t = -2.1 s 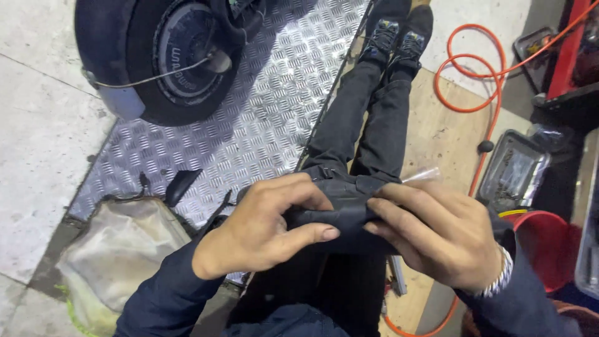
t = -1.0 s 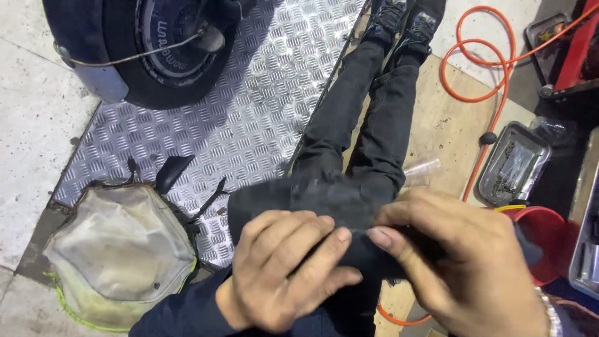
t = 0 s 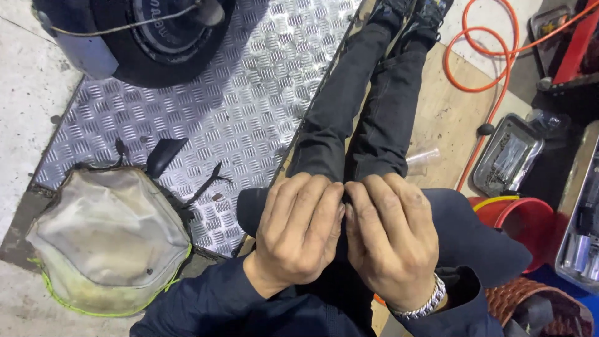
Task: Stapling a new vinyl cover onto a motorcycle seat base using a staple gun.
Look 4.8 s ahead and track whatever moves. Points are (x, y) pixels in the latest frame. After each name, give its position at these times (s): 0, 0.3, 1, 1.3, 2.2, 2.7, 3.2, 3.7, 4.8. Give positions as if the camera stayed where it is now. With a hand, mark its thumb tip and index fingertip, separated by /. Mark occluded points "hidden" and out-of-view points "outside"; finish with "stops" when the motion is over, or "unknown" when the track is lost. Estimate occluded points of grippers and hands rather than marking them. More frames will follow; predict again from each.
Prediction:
black vinyl-covered motorcycle seat: (374, 229) (375, 233) (363, 215) (360, 149) (343, 135) (348, 141) (351, 145) (364, 137) (358, 133)
red pneumatic staple gun: (417, 324) (417, 324) (417, 324) (417, 324) (372, 230) (407, 219) (381, 198) (411, 247) hidden
left hand: (344, 199)/(338, 183) (341, 194)/(338, 191) (334, 276)/(345, 260) (341, 225)/(350, 219) (356, 206)/(362, 199) (359, 211)/(361, 207) (359, 213)/(361, 210) (368, 212)/(368, 209) (387, 219)/(394, 211)
right hand: (351, 200)/(352, 182) (350, 194)/(351, 188) (370, 276)/(358, 256) (369, 222)/(371, 221) (356, 246)/(375, 241) (382, 248)/(394, 246) (370, 226)/(386, 223) (392, 256)/(411, 248) (363, 192)/(381, 184)

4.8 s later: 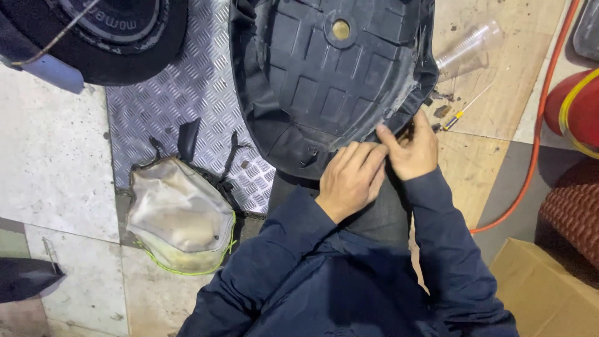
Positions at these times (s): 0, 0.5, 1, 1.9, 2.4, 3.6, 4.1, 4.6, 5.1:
black vinyl-covered motorcycle seat: (332, 61) (340, 54) (334, 42) outside (362, 36) (360, 67) (359, 65) (359, 63) outside
left hand: (382, 158)/(388, 146) (290, 123)/(290, 108) (327, 149)/(313, 148) (272, 54)/(289, 43) outside outside outside/(291, 2) outside/(289, 17) outside
right hand: (369, 129)/(393, 112) (442, 58)/(468, 13) (369, 147)/(363, 140) (583, 79)/(555, 67) (412, 161)/(408, 157) (526, 4)/(473, 9) (523, 3)/(469, 12) outside/(476, 8) (578, 8)/outside

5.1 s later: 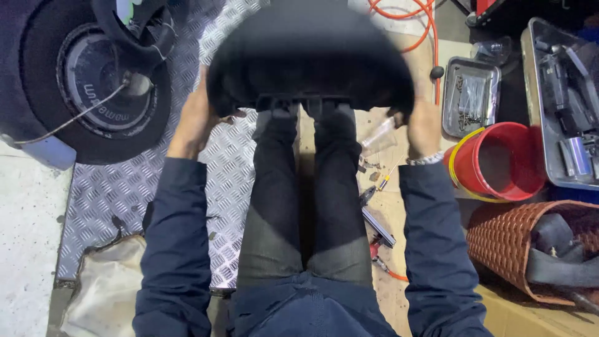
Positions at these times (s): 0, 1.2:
black vinyl-covered motorcycle seat: (309, 58) (291, 115)
left hand: (204, 64)/(235, 86) (223, 96)/(224, 94)
right hand: (408, 92)/(398, 88) (352, 152)/(345, 155)

